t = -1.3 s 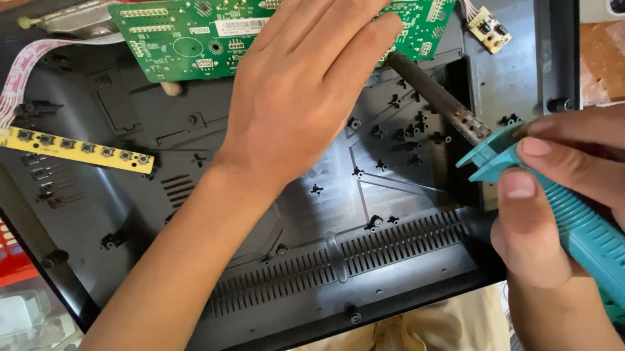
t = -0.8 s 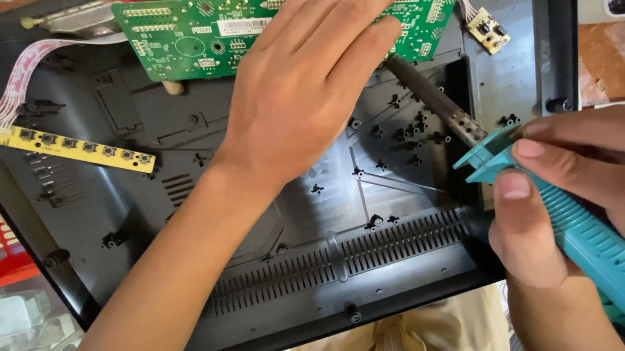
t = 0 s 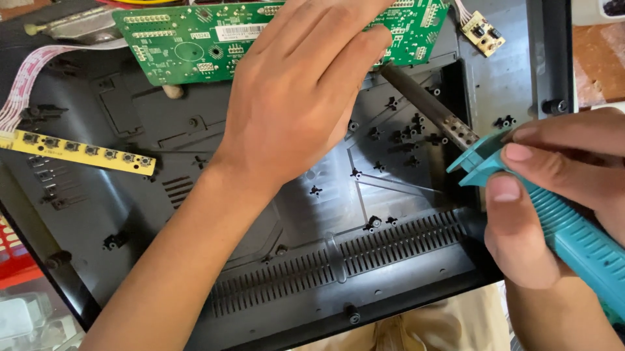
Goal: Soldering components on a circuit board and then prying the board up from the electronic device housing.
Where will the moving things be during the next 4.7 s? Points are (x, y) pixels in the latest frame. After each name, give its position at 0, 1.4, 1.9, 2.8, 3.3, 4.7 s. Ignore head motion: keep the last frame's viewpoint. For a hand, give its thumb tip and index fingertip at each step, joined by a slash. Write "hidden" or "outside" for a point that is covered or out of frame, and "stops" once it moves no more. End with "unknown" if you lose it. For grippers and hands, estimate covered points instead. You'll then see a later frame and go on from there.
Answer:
green circuit board: (276, 37) (277, 37) (280, 37) (281, 38) (288, 37) (292, 38)
left hand: (372, 35)/(375, 44) (359, 35)/(370, 51) (357, 33)/(369, 50) (358, 31)/(369, 44) (361, 33)/(366, 47) (361, 27)/(371, 42)
right hand: (506, 179)/(515, 146) (495, 185)/(510, 142) (499, 186)/(513, 144) (494, 173)/(510, 140) (497, 171)/(513, 132) (503, 172)/(517, 131)

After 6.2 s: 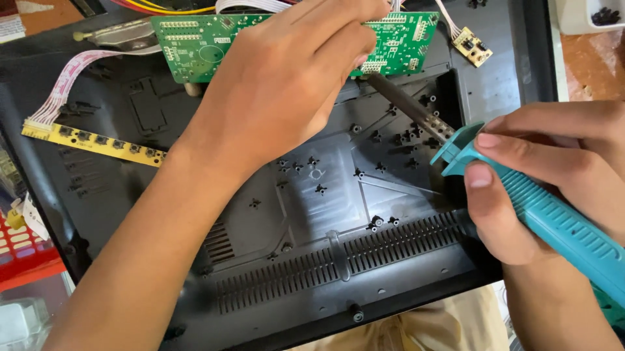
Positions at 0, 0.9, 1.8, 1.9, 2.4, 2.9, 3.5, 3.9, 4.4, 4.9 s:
left hand: (356, 41)/(358, 50) (362, 37)/(357, 56) (364, 45)/(383, 45) (363, 41)/(380, 45) (361, 46)/(371, 52) (367, 47)/(364, 52) (352, 34)/(375, 50) (368, 47)/(372, 62) (367, 58)/(368, 69) (367, 61)/(366, 68)
right hand: (480, 168)/(487, 133) (483, 153)/(487, 131) (482, 154)/(487, 133) (484, 151)/(488, 133) (484, 151)/(486, 133) (483, 150)/(484, 130) (485, 150)/(488, 131) (487, 149)/(487, 131) (485, 150)/(488, 133) (483, 154)/(488, 137)

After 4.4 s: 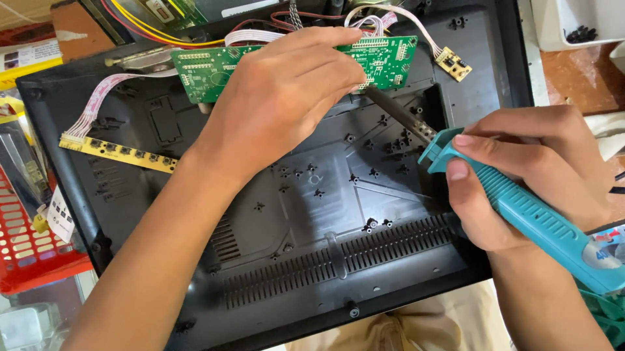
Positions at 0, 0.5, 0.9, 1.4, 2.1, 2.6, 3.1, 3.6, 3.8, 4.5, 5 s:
left hand: (354, 77)/(355, 86) (355, 78)/(353, 85) (355, 72)/(355, 83) (355, 73)/(352, 85) (358, 78)/(356, 85) (357, 80)/(354, 88) (357, 80)/(354, 88) (357, 81)/(354, 88) (358, 80)/(355, 88) (362, 84)/(357, 91) (366, 86)/(361, 91)

